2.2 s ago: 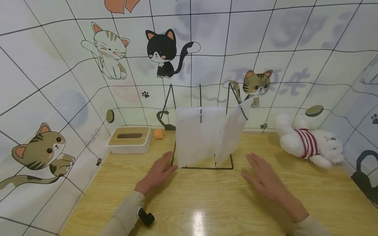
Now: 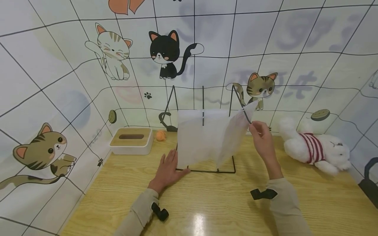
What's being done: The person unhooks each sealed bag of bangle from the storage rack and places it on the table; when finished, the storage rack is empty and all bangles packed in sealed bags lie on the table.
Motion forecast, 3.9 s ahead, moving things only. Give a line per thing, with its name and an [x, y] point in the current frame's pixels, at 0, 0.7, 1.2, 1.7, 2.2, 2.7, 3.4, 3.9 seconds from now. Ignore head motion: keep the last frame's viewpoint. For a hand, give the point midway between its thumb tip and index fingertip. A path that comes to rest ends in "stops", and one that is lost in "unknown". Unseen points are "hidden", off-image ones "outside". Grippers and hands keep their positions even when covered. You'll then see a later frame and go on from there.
white sealed plastic bag: [235, 135] [234, 135] [236, 137] [240, 132] [242, 134] [242, 136] [244, 139] [247, 142]
right hand: [253, 124] [251, 125] [255, 124] [261, 125] [263, 121] [267, 120] [270, 121] [273, 125]

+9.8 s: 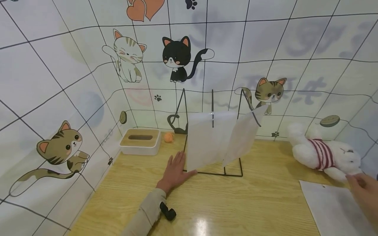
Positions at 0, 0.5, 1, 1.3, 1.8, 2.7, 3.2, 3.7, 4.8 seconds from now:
sealed bag with pink bangle: [242, 136] [242, 136] [242, 136] [242, 136] [242, 136] [246, 135] [246, 136] [247, 137] [254, 142]

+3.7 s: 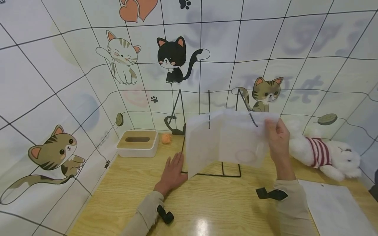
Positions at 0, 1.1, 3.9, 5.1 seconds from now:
sealed bag with pink bangle: [245, 138] [251, 143] hidden [276, 204]

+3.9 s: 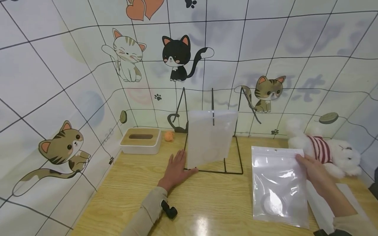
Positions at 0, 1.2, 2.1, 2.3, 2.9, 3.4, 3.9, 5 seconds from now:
sealed bag with pink bangle: hidden [282, 197] [288, 190] stops

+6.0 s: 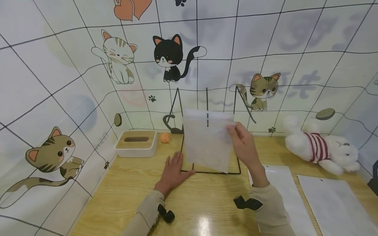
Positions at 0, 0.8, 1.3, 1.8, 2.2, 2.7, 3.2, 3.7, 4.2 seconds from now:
sealed bag with gray bangle: [209, 144] [210, 149] [209, 148] [209, 151] [209, 151] [207, 158] [204, 177] [213, 185] [216, 202]
right hand: [231, 130] [233, 134] [231, 136] [231, 134] [233, 135] [230, 144] [228, 161] [239, 166] [236, 172]

